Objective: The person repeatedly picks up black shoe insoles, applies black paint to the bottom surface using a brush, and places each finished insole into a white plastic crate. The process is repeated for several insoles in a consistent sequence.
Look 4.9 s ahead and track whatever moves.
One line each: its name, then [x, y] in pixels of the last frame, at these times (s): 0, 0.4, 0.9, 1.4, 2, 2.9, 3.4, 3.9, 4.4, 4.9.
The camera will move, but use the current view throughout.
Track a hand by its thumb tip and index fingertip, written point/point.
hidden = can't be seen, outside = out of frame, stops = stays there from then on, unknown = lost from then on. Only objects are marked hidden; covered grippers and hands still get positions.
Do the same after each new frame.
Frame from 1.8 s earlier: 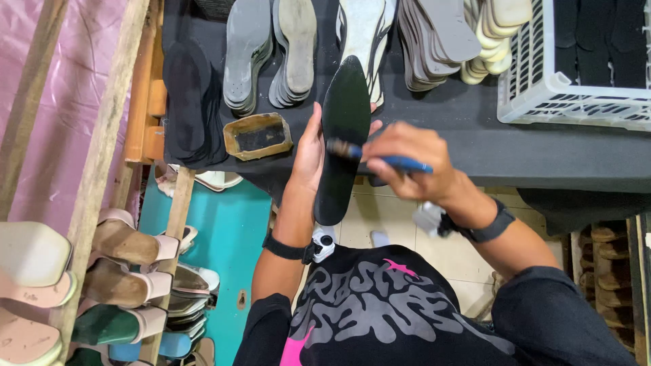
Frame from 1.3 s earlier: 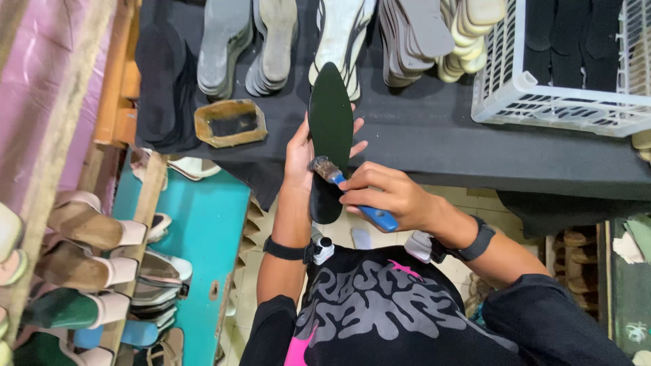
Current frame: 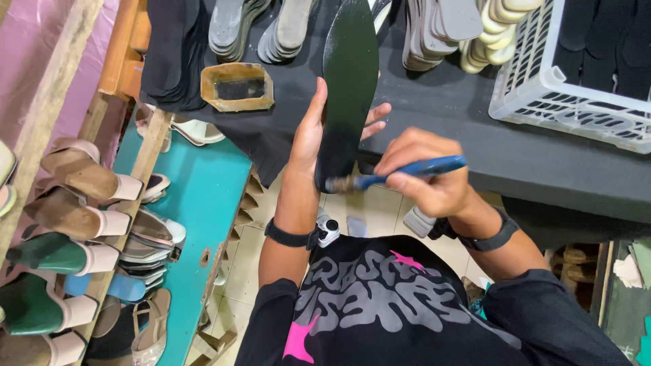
blue-handled paint brush: [395, 175] [372, 187] [423, 142] [440, 150] [435, 164] [415, 121] [339, 168] [284, 50] [203, 98] [152, 107]
black pointed insole: [347, 94] [359, 85] [373, 85] [378, 83] [368, 79] [352, 88] [323, 88] [273, 122] [228, 124] [209, 127]
left hand: [317, 78]/[364, 77] [334, 68]/[374, 74] [348, 66]/[390, 69] [345, 63]/[399, 61] [335, 59]/[389, 49] [315, 83]/[372, 84] [289, 81]/[343, 83] [253, 107]/[288, 113] [209, 109]/[243, 114] [187, 110]/[227, 112]
right hand: [389, 183]/[384, 174] [360, 193]/[365, 182] [407, 148]/[413, 142] [419, 158]/[428, 151] [411, 173]/[421, 166] [399, 121]/[407, 111] [337, 177]/[336, 168] [285, 62]/[286, 51] [223, 103]/[224, 101] [174, 113]/[173, 106]

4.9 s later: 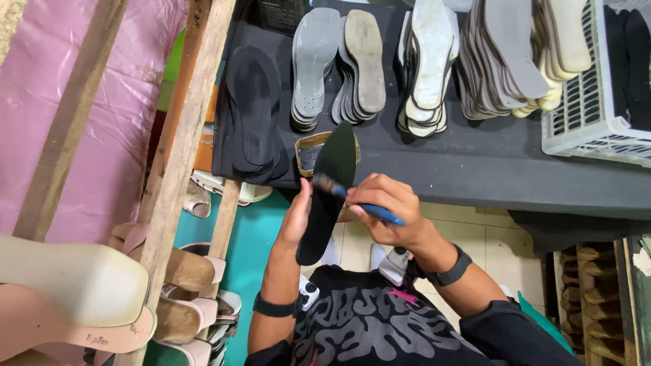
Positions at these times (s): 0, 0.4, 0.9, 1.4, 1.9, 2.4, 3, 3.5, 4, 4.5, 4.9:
blue-handled paint brush: [358, 201] [371, 160] [358, 213] [343, 248] [319, 174] [357, 175] [333, 166] [303, 150] stops
black pointed insole: [328, 194] [323, 185] [316, 165] [305, 155] [297, 157] [257, 165] [278, 174] [353, 172] [575, 204] outside hidden
left hand: [307, 180]/[340, 177] [300, 177]/[333, 169] [288, 158]/[329, 152] [274, 146]/[316, 138] [268, 148]/[300, 137] [225, 163]/[258, 146] [249, 168]/[280, 154] [342, 154]/[370, 151] [585, 183]/[591, 193] outside outside
right hand: [353, 199]/[356, 193] [360, 169]/[360, 164] [355, 215]/[354, 211] [332, 256]/[329, 247] [304, 192]/[303, 182] [329, 188]/[327, 183] [340, 201]/[319, 177] [475, 187]/[488, 170] [633, 224]/[647, 204] outside unknown

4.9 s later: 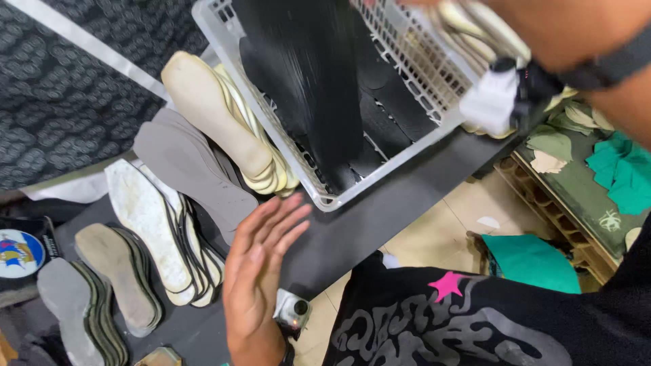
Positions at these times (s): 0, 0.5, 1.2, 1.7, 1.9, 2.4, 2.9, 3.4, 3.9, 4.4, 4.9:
left hand: [261, 244]/[275, 200] [223, 275]/[238, 254] [212, 284]/[227, 261] outside outside outside outside outside outside outside outside

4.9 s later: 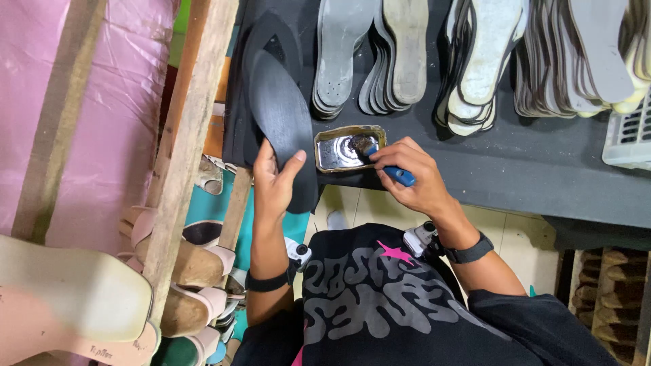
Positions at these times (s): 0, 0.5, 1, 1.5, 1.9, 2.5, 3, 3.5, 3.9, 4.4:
blue-handled paint brush: [382, 163] [400, 151] [417, 150] [405, 142] [367, 193] [364, 209] [388, 166] [390, 235] [427, 167] [405, 219]
black pointed insole: [284, 129] [282, 142] [311, 151] [338, 160] [335, 169] [335, 176] [343, 182] [342, 184] [359, 194] [358, 188]
left hand: [302, 153]/[288, 124] [301, 175]/[290, 115] [263, 139]/[326, 121] [311, 147]/[365, 138] [303, 152]/[356, 143] [284, 166]/[356, 150] [288, 159]/[363, 149] [290, 160]/[372, 162] [334, 167]/[391, 164] [333, 158]/[381, 152]
right hand: [380, 174]/[379, 166] [402, 157]/[404, 150] [416, 158]/[416, 150] [416, 147]/[424, 139] [379, 212]/[383, 203] [380, 235]/[377, 223] [399, 193]/[404, 181] [394, 258]/[392, 252] [431, 184]/[441, 176] [412, 240]/[409, 233]

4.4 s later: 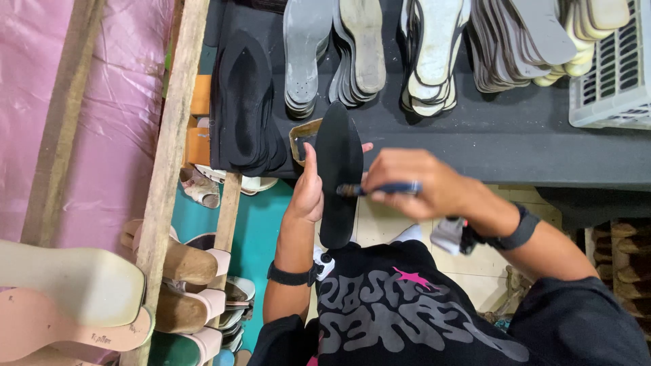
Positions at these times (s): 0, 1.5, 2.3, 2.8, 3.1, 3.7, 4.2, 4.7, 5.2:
blue-handled paint brush: [378, 189] [369, 199] [355, 164] [387, 136] [379, 147] [381, 133] [342, 226] [339, 215] [404, 189]
black pointed insole: [339, 174] [326, 156] [328, 151] [335, 144] [336, 140] [340, 134] [318, 130] [320, 121] [342, 122]
left hand: [303, 144]/[351, 134] [287, 120]/[336, 108] [303, 124]/[349, 118] [311, 126]/[347, 108] [316, 127]/[344, 111] [315, 133]/[338, 112] [297, 129]/[325, 111] [298, 118]/[324, 99] [316, 119]/[341, 96]
right hand: [376, 200]/[370, 193] [365, 209]/[358, 197] [355, 176]/[347, 161] [378, 145]/[378, 138] [373, 153]/[375, 145] [369, 141]/[370, 134] [338, 235]/[330, 223] [342, 219]/[331, 207] [389, 200]/[393, 194]

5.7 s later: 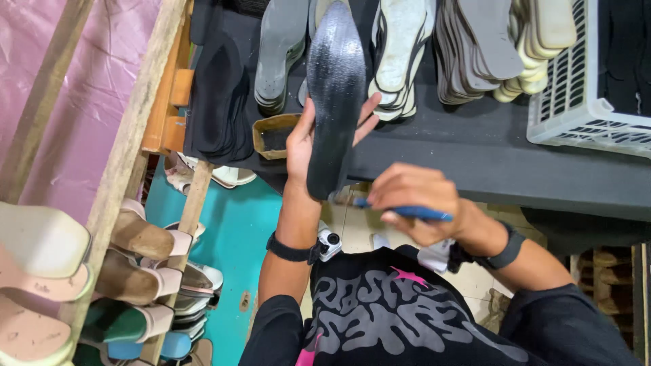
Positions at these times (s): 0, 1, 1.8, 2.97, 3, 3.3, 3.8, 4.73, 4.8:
blue-handled paint brush: [392, 207] [514, 193] [482, 150] [264, 127] [258, 131] [264, 125] [233, 163] [265, 126] [267, 127]
black pointed insole: [334, 101] [418, 131] [407, 153] [256, 192] [254, 191] [241, 186] [236, 179] [198, 169] [202, 167]
left hand: [306, 97]/[337, 76] [393, 130]/[427, 107] [384, 160]/[396, 133] [237, 191]/[256, 170] [235, 191]/[255, 169] [223, 186]/[242, 164] [220, 178]/[239, 157] [176, 170]/[194, 148] [179, 166]/[198, 145]
right hand: [381, 216]/[380, 207] [499, 196]/[507, 188] [476, 153]/[472, 147] [260, 130]/[257, 125] [255, 134]/[252, 129] [258, 129]/[256, 123] [231, 171]/[224, 163] [272, 144]/[255, 132] [272, 151]/[257, 134]

